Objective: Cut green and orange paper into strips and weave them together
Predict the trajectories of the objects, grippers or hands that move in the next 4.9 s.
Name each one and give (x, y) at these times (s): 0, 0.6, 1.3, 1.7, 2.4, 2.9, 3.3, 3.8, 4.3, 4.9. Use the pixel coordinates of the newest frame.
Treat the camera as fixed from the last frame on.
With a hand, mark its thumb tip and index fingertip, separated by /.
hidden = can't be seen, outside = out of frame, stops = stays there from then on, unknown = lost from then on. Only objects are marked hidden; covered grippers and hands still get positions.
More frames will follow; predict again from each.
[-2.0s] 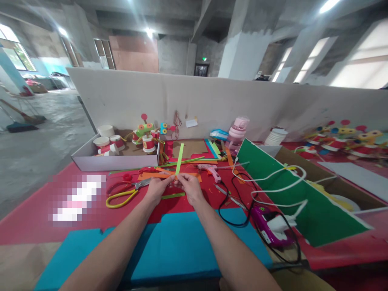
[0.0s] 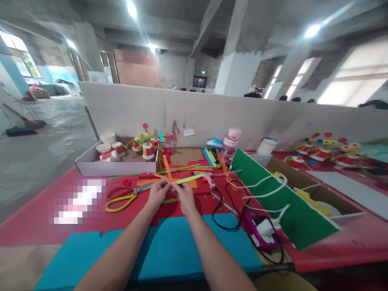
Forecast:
right hand: (173, 182)/(175, 184) (189, 175)/(187, 181) (172, 183)/(172, 184) (175, 182)/(176, 184) (173, 183)/(173, 186) stops

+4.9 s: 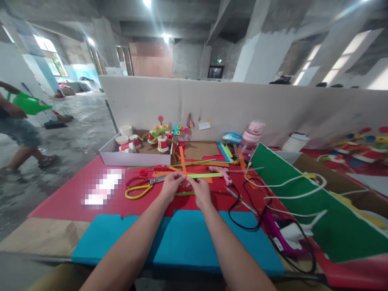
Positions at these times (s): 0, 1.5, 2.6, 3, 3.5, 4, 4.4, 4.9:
right hand: (187, 175)/(188, 180) (216, 168)/(212, 172) (188, 176)/(187, 175) (191, 175)/(191, 174) (190, 175)/(189, 177) (191, 173)/(190, 177) (189, 177)/(191, 177) (188, 178)/(191, 178)

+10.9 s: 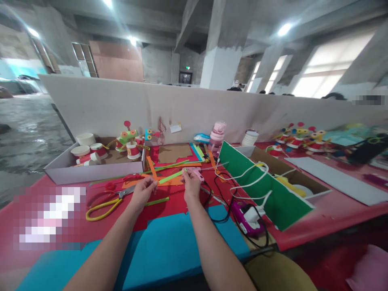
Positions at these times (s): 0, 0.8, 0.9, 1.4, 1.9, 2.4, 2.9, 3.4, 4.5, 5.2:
left hand: (159, 180)/(156, 186) (160, 180)/(157, 187) (158, 179)/(155, 187) (138, 173)/(137, 177) (162, 183)/(161, 184) (159, 182)/(158, 185) (160, 183)/(159, 185) (161, 183)/(160, 185) (162, 183)/(158, 190) (162, 182)/(158, 189)
right hand: (184, 169)/(183, 174) (158, 182)/(159, 186) (159, 182)/(160, 186) (160, 184)/(162, 188) (162, 181)/(165, 182) (161, 183)/(164, 182) (161, 183)/(163, 182) (160, 182)/(161, 181) (164, 179)/(162, 181) (162, 179)/(162, 184)

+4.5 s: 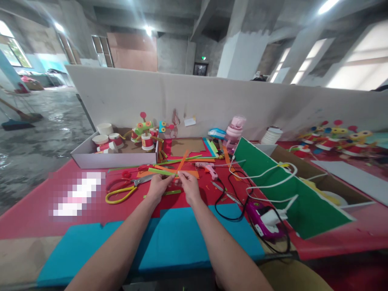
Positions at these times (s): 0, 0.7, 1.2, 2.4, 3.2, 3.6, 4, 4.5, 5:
right hand: (178, 171)/(176, 173) (176, 171)/(175, 176) (175, 174)/(175, 178) (175, 174)/(179, 177) (175, 174)/(177, 177) (175, 173)/(175, 177) (177, 172)/(177, 177) (184, 170)/(186, 173) (175, 173)/(175, 175)

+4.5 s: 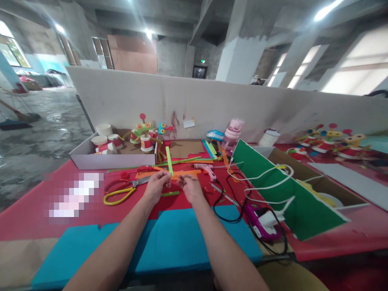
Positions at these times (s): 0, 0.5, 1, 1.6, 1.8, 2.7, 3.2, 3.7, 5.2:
right hand: (183, 171)/(185, 174) (174, 175)/(173, 176) (175, 174)/(176, 174) (174, 175)/(173, 175) (173, 175)/(172, 175) (173, 175)/(172, 176) (173, 175)/(173, 176) (176, 174)/(176, 174) (173, 174)/(174, 177)

